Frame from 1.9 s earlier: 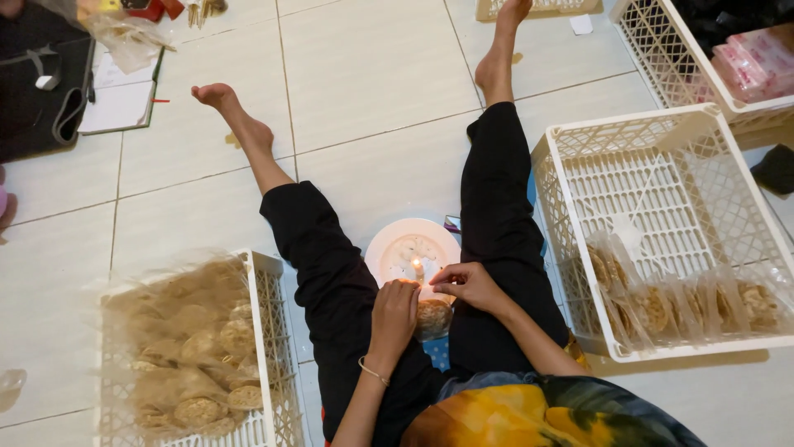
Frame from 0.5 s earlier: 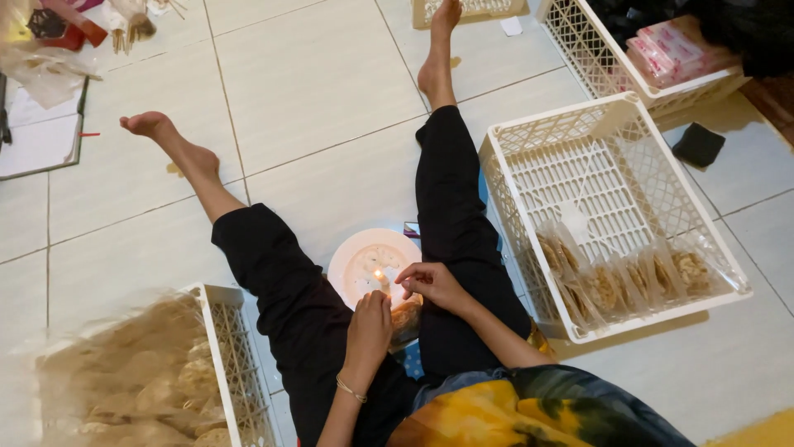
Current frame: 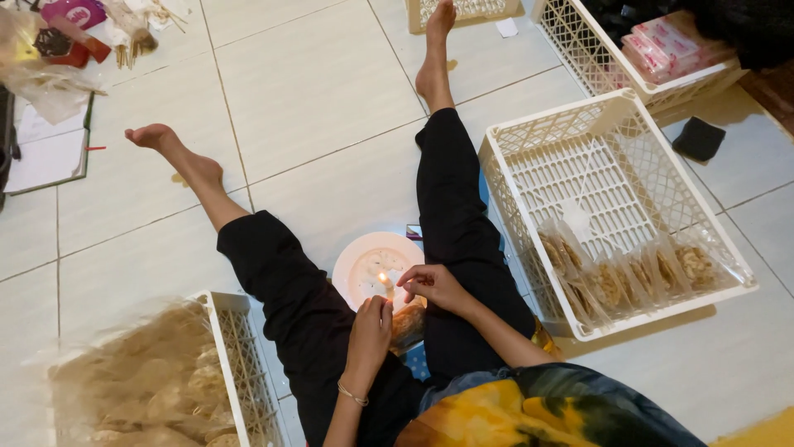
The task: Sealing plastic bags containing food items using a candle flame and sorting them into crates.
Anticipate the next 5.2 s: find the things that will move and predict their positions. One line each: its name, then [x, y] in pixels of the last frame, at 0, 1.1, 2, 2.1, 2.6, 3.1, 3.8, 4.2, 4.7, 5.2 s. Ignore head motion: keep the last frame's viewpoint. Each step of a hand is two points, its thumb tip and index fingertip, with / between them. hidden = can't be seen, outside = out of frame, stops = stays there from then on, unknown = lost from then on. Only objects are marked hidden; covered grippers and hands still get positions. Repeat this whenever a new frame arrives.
clear plastic bag of round crackers: [407, 320] [406, 314] [413, 291] [418, 291] [402, 292] [394, 305] [400, 320] [404, 316] [400, 294] [400, 288]
left hand: [390, 307]/[388, 311] [393, 301]/[394, 305] [395, 280]/[403, 289] [404, 285]/[404, 287] [385, 284]/[396, 295] [374, 282]/[388, 294] [383, 305]/[395, 315] [385, 304]/[391, 308] [375, 288]/[383, 290] [370, 282]/[378, 281]
right hand: [406, 289]/[400, 287] [416, 291]/[410, 285] [426, 271]/[420, 267] [424, 271]/[417, 269] [413, 287]/[408, 251] [405, 282]/[402, 282] [417, 299]/[406, 292] [413, 290]/[407, 285] [415, 262]/[407, 259] [418, 258]/[412, 254]

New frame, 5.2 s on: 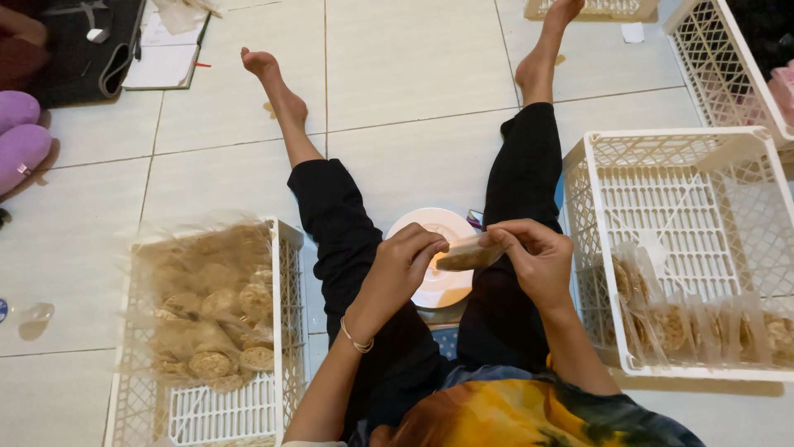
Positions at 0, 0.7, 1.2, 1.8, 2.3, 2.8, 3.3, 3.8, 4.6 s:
clear plastic bag of round crackers: [468, 256] [482, 264] [480, 283] [470, 292] [451, 291] [469, 293] [455, 293] [441, 289] [450, 296]
left hand: [442, 242]/[449, 243] [440, 249]/[446, 248] [425, 284]/[432, 273] [405, 298]/[411, 290] [390, 286]/[390, 278] [455, 281]/[459, 268] [435, 285]/[446, 285] [421, 271]/[435, 278] [437, 290]/[445, 282]
right hand: [492, 232]/[487, 226] [504, 233]/[500, 230] [508, 260]/[506, 253] [493, 276]/[491, 267] [474, 276]/[473, 267] [472, 278]/[470, 271] [499, 255]/[466, 235] [471, 274]/[454, 261] [461, 283]/[455, 279]

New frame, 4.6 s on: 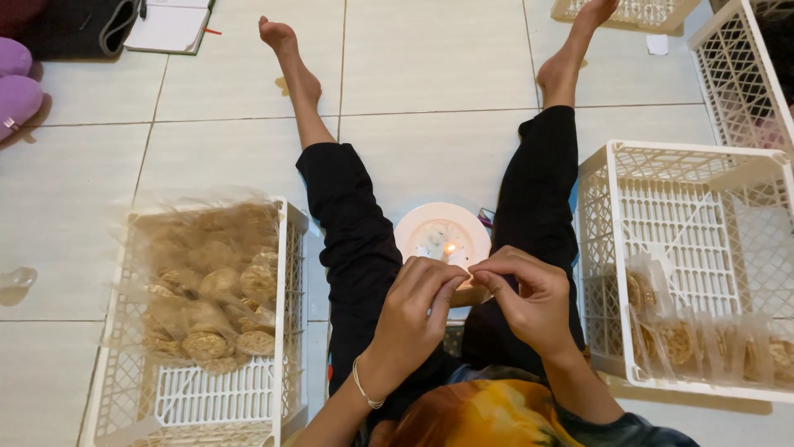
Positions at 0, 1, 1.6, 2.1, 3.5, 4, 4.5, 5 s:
clear plastic bag of round crackers: [468, 292] [477, 288] [478, 292] [471, 293] [453, 293] [453, 292] [453, 283] [446, 295]
left hand: [455, 285]/[465, 277] [442, 282]/[449, 274] [427, 286]/[432, 281] [413, 285]/[420, 280] [441, 277]/[445, 284] [443, 273]/[446, 280] [447, 266]/[444, 276] [443, 273]/[442, 283]
right hand: [478, 280]/[473, 275] [503, 273]/[502, 267] [506, 278]/[506, 270] [498, 279]/[497, 273] [458, 271]/[455, 273] [463, 274]/[459, 275] [466, 273]/[461, 265] [460, 278]/[459, 268]

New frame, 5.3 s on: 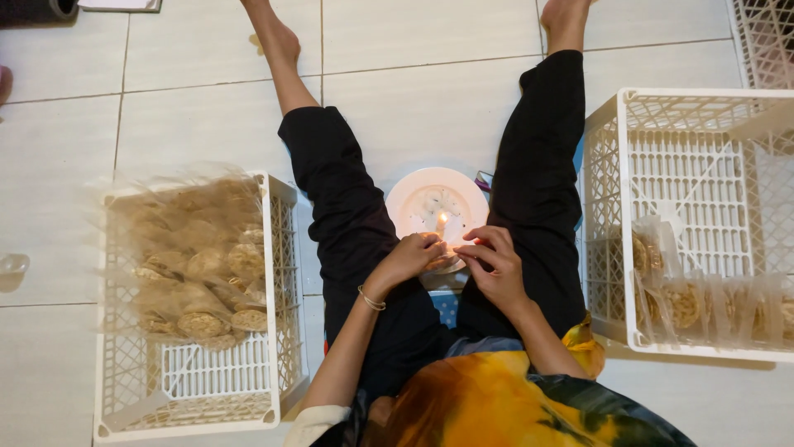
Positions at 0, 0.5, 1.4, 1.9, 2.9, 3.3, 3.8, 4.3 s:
right hand: [457, 251]/[457, 250] [458, 250]/[456, 249] [454, 247]/[455, 242] [450, 246]/[453, 240] [451, 236]/[451, 235] [454, 234]/[452, 235] [470, 221]/[455, 222] [446, 235]/[443, 234]

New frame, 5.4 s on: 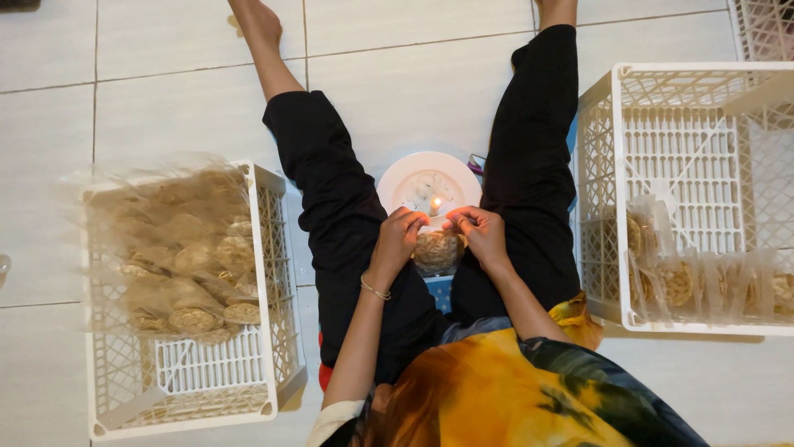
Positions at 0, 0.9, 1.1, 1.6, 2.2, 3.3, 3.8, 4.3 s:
left hand: [426, 219]/[428, 226] [414, 213]/[415, 219] [412, 213]/[415, 218] [425, 216]/[423, 215] [438, 220]/[436, 222] [414, 215]/[416, 217] [404, 209]/[407, 206] [413, 221]/[415, 223]
right hand: [451, 215]/[447, 218] [458, 210]/[455, 212] [458, 211]/[455, 212] [450, 216]/[446, 219] [450, 216]/[445, 219] [464, 209]/[452, 212] stops

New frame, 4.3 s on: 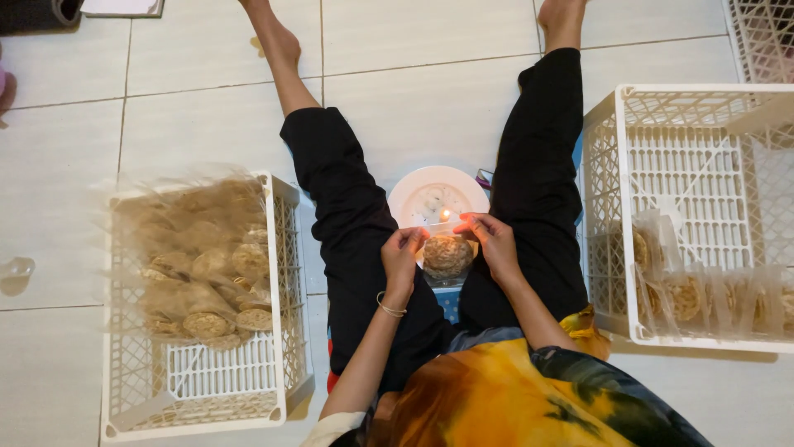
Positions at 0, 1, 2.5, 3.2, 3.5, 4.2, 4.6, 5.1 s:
clear plastic bag of round crackers: [447, 252] [439, 251] [425, 254] [425, 255] [426, 254] [429, 252] stops
left hand: [420, 228]/[422, 230] [409, 225]/[412, 227] [390, 235]/[396, 242] [388, 235]/[395, 242] [390, 234]/[398, 242] [394, 230]/[400, 238] stops
right hand: [472, 216]/[464, 215] [463, 226]/[457, 228] [442, 228]/[439, 233] [443, 229]/[440, 234] [443, 228]/[440, 231] [455, 221]/[448, 228] [450, 226]/[447, 233] [445, 222]/[441, 228]

